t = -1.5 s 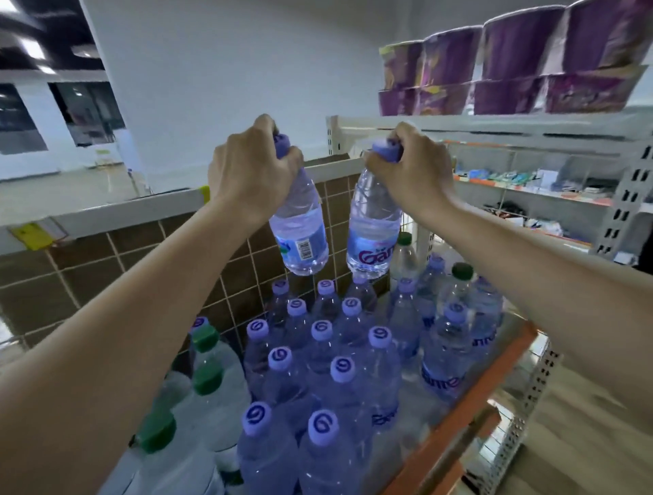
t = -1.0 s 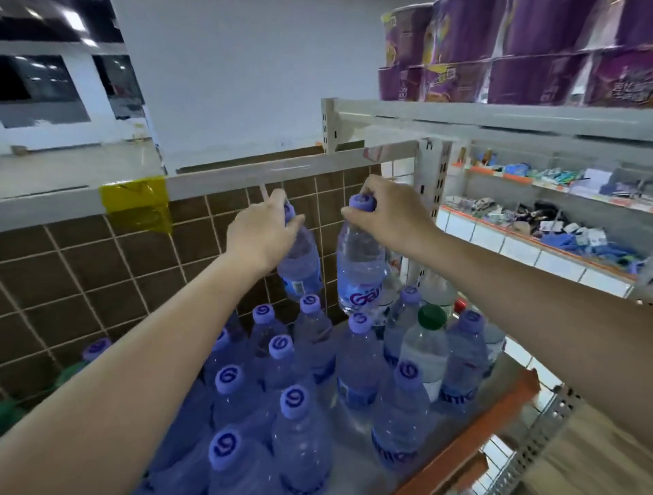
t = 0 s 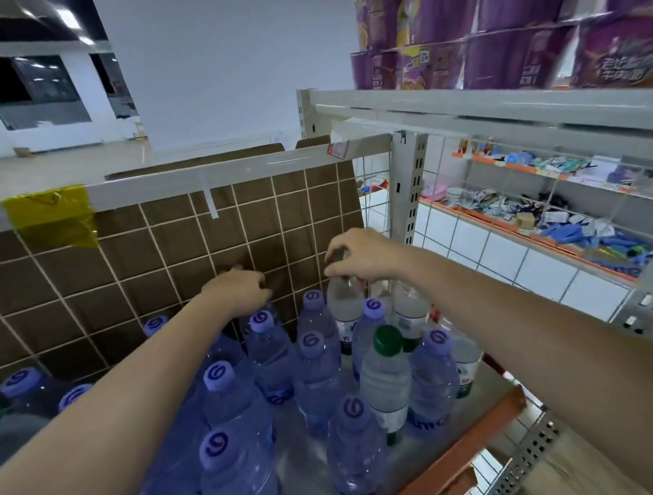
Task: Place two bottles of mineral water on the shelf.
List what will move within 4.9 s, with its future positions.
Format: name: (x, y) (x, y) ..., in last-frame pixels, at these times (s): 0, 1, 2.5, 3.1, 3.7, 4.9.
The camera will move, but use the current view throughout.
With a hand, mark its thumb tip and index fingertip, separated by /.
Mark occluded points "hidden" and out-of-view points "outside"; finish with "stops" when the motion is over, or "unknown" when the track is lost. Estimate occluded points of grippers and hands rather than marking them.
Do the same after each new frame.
purple-capped water bottle: (253, 318) (253, 297) hidden hidden hidden hidden
green-capped water bottle: (347, 306) (350, 271) hidden hidden hidden hidden
green-capped water bottle: (410, 311) (405, 278) hidden hidden hidden hidden
left hand: (273, 286)/(262, 287) (355, 225)/(339, 217) unknown
right hand: (323, 269)/(326, 264) (384, 236)/(396, 230) unknown

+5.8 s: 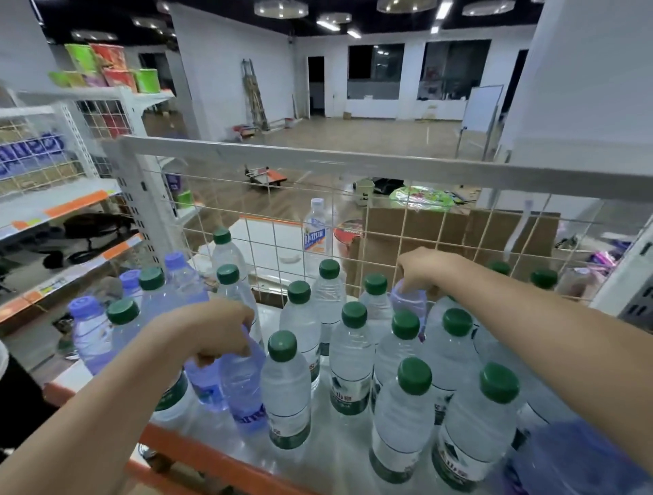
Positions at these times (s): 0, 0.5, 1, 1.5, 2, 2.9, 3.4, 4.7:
purple-capped water bottle: (245, 383) (237, 294) (538, 231) outside hidden hidden hidden outside
purple-capped water bottle: (409, 302) (413, 268) outside outside hidden outside outside outside
left hand: (243, 345)/(240, 337) (259, 237)/(252, 229) outside/(576, 115) outside unknown
right hand: (407, 287)/(416, 283) (410, 222)/(426, 225) outside outside unknown

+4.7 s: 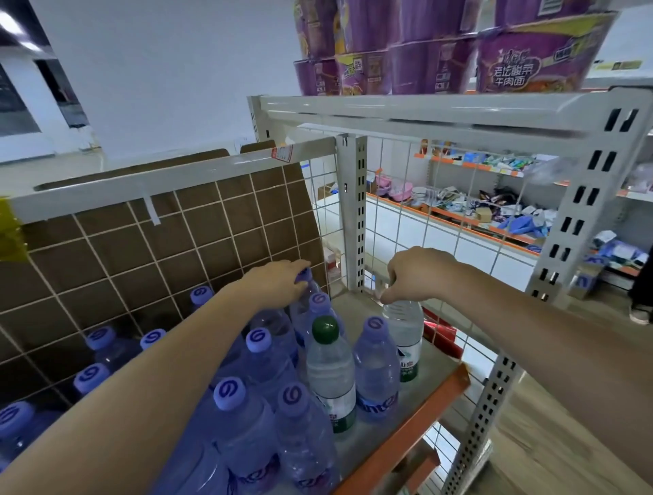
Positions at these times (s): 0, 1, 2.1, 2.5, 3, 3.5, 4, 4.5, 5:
purple-capped water bottle: (305, 304) (269, 337) hidden hidden hidden hidden hidden hidden hidden
green-capped water bottle: (332, 376) (316, 327) hidden hidden hidden hidden hidden hidden hidden
green-capped water bottle: (403, 335) (407, 302) hidden hidden hidden hidden hidden hidden outside
left hand: (307, 281)/(308, 258) (323, 252)/(302, 250) unknown
right hand: (378, 296)/(399, 285) (380, 235)/(399, 229) unknown

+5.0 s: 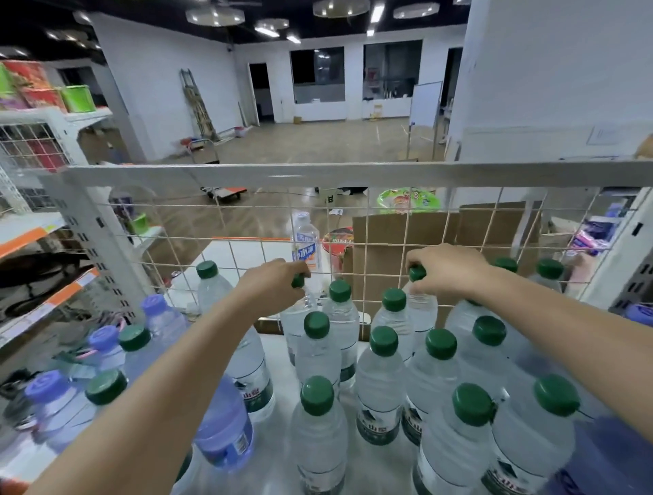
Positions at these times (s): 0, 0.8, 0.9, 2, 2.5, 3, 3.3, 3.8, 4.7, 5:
green-capped water bottle: (298, 318) (284, 349) (284, 349) (284, 349) (284, 349) hidden hidden hidden hidden hidden
green-capped water bottle: (418, 308) hidden hidden hidden (417, 295) hidden hidden hidden hidden hidden
purple-capped water bottle: (107, 352) (107, 352) (107, 352) hidden hidden hidden outside hidden hidden hidden
purple-capped water bottle: (225, 424) (225, 424) (216, 422) hidden hidden hidden outside hidden hidden hidden
left hand: (302, 285)/(308, 271) (110, 303)/(112, 308) (98, 314)/(96, 321) unknown
right hand: (410, 282)/(412, 274) (175, 368)/(176, 341) (167, 380)/(167, 347) unknown

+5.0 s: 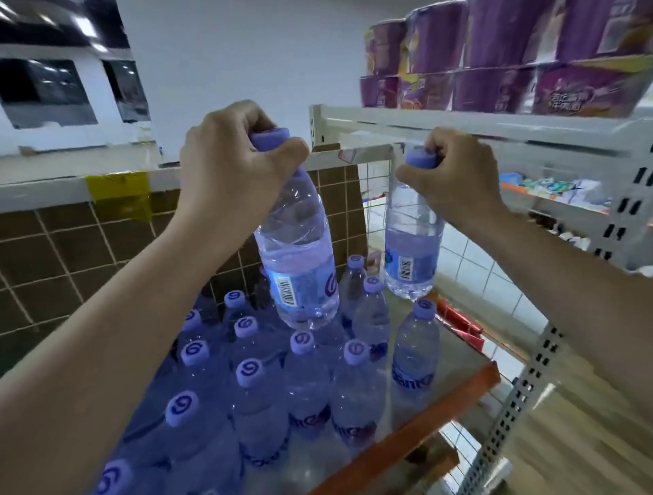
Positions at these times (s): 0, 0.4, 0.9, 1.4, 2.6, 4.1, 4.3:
purple-capped water bottle: (294, 237) (439, 196) (423, 265) (414, 287) (344, 292) hidden hidden
purple-capped water bottle: (413, 230) (466, 227) (456, 278) (452, 295) (391, 300) hidden hidden
green-capped water bottle: hidden hidden hidden hidden (19, 446) outside outside
left hand: (296, 136)/(285, 144) (401, 122)/(379, 128) (415, 229)/(400, 221) (405, 259)/(396, 254) (6, 366)/outside outside unknown
right hand: (401, 167)/(428, 170) (441, 173)/(469, 178) (436, 248)/(449, 244) (429, 270)/(452, 265) (160, 326)/(186, 321) outside outside

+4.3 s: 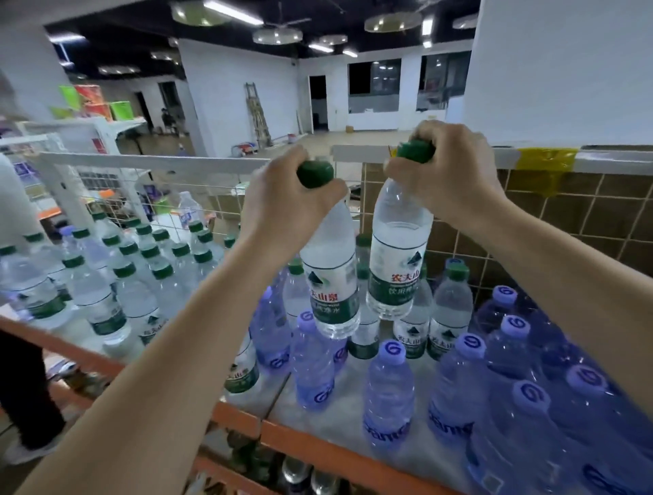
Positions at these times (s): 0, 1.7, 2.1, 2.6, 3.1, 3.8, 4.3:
green-capped water bottle: (330, 255) outside (44, 258) (64, 281) stops
green-capped water bottle: (400, 237) (29, 188) (46, 250) (83, 289) (87, 294) stops
purple-capped water bottle: hidden hidden hidden outside outside (28, 233) (41, 239)
left hand: (343, 176)/(322, 180) outside (52, 227)/(37, 228) (74, 254)/(62, 250) (53, 230)/(45, 232) (8, 250)/(4, 248) (20, 252)/(4, 251)
right hand: (386, 156)/(400, 161) (36, 138)/(37, 140) (56, 218)/(70, 213) (93, 274)/(107, 263) (65, 237)/(88, 236) (53, 225)/(62, 222) (68, 234)/(75, 228)

